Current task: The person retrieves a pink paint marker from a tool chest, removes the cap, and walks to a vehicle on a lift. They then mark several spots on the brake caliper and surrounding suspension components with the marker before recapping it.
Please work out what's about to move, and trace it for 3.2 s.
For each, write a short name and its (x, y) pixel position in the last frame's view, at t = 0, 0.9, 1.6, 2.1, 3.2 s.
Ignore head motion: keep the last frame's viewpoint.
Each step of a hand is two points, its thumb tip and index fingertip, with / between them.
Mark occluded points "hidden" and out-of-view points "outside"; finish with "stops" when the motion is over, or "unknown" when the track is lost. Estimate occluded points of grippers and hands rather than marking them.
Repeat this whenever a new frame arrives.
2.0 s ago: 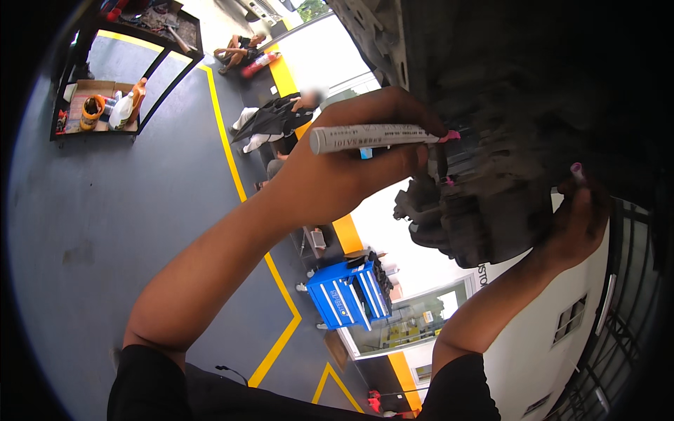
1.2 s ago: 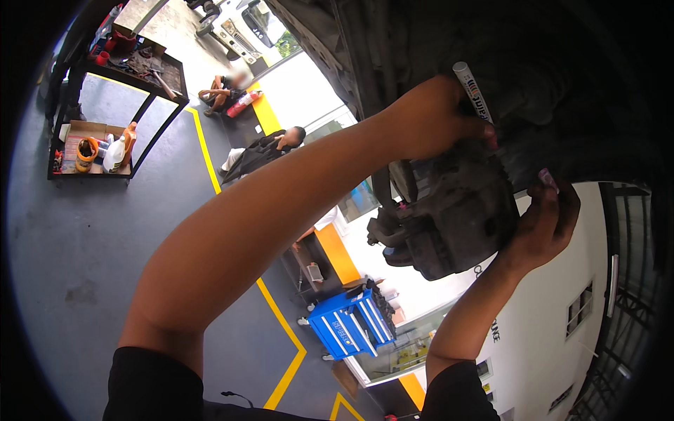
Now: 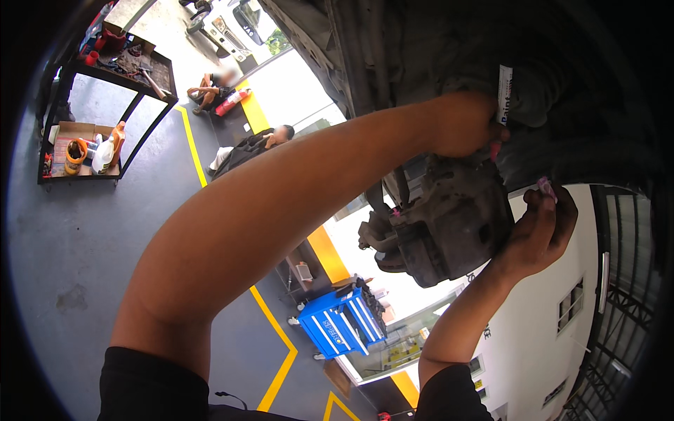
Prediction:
pink paint marker with white barrel: (502, 112) (513, 113) (516, 117) (513, 104) (532, 120)
left hand: (509, 138)/(494, 132) (508, 139)/(497, 134) (511, 143)/(499, 144) (512, 127)/(500, 125) (511, 137)/(507, 133)

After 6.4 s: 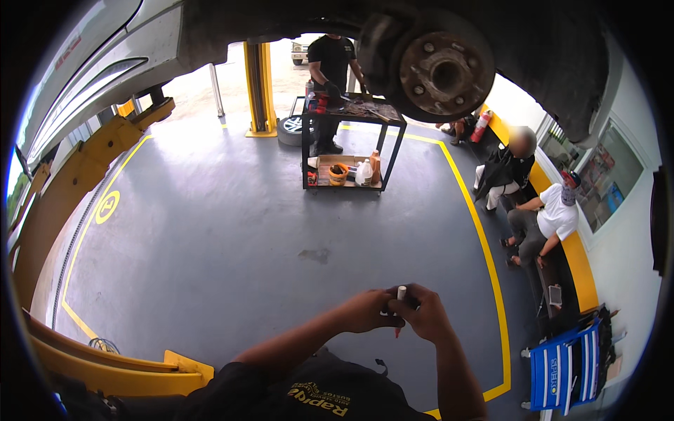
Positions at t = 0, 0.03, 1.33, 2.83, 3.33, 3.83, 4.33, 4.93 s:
pink paint marker with white barrel: (400, 310) (394, 307) (387, 269) (402, 266) (412, 264) (418, 270) (421, 245) (420, 260)
small translucent marker cap: hidden hidden (335, 280) (352, 287) (358, 286) (364, 288) (364, 264) (367, 274)
left hand: (402, 321)/(403, 306) (397, 318)/(398, 303) (329, 279)/(338, 274) (352, 287)/(355, 284) (356, 286)/(361, 281) (364, 290)/(367, 285) (359, 263)/(362, 265) (366, 271)/(366, 268)
right hand: (396, 303)/(397, 291) (390, 298)/(391, 288) (372, 267)/(374, 269) (387, 267)/(388, 266) (394, 267)/(394, 267) (405, 267)/(405, 270) (414, 240)/(411, 244) (406, 258)/(404, 260)

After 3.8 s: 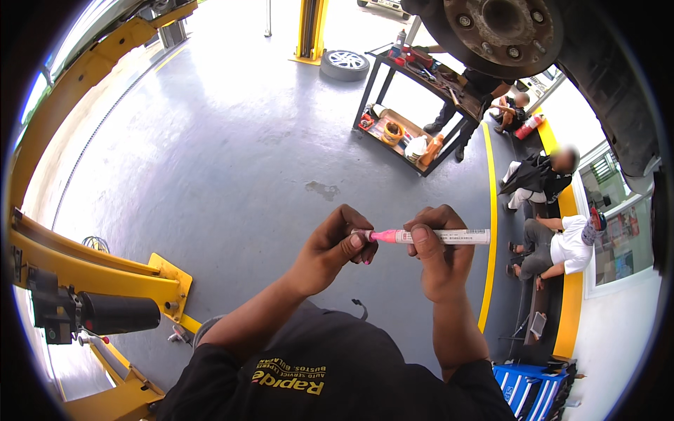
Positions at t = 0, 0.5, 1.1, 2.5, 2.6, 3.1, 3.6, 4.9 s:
pink paint marker with white barrel: (429, 237) (442, 210) (435, 227) (358, 157) (360, 132) (387, 78) outside outside
small translucent marker cap: (361, 236) (371, 210) (371, 222) (284, 219) (279, 207) (284, 118) (321, 89) hidden
left hand: (361, 237)/(366, 234) (365, 206)/(369, 211) (370, 217)/(372, 215) (288, 220)/(287, 219) (284, 209)/(283, 208) (289, 117)/(288, 118) (324, 88)/(323, 90) (337, 88)/(336, 94)
right hand: (415, 227)/(414, 231) (436, 202)/(430, 205) (420, 218)/(417, 220) (349, 156)/(352, 159) (351, 131)/(354, 133) (383, 76)/(387, 79) outside outside

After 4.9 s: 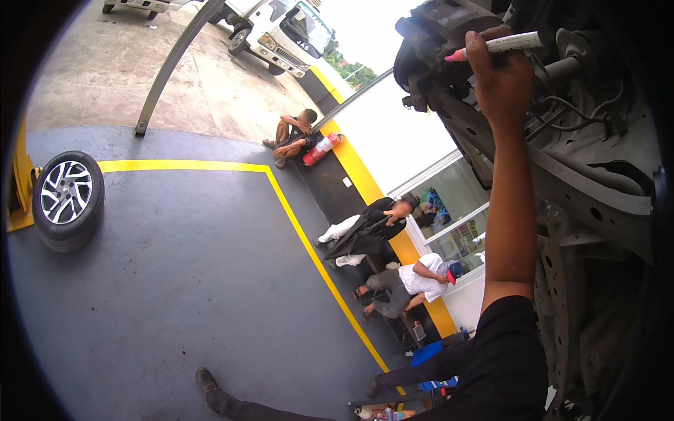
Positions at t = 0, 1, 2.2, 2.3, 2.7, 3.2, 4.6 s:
pink paint marker with white barrel: (492, 46) (561, 45) (548, 42) (551, 46) (549, 41) (569, 52) (612, 352)
left hand: outside (195, 420)/outside (192, 417)/outside (192, 417)/outside (192, 417)/outside (187, 415)/outside outside
right hand: (469, 36)/(471, 45) (549, 23)/(537, 35) (546, 23)/(536, 37) (552, 26)/(541, 38) (546, 22)/(535, 37) (562, 28)/(541, 36) (602, 344)/(610, 340)

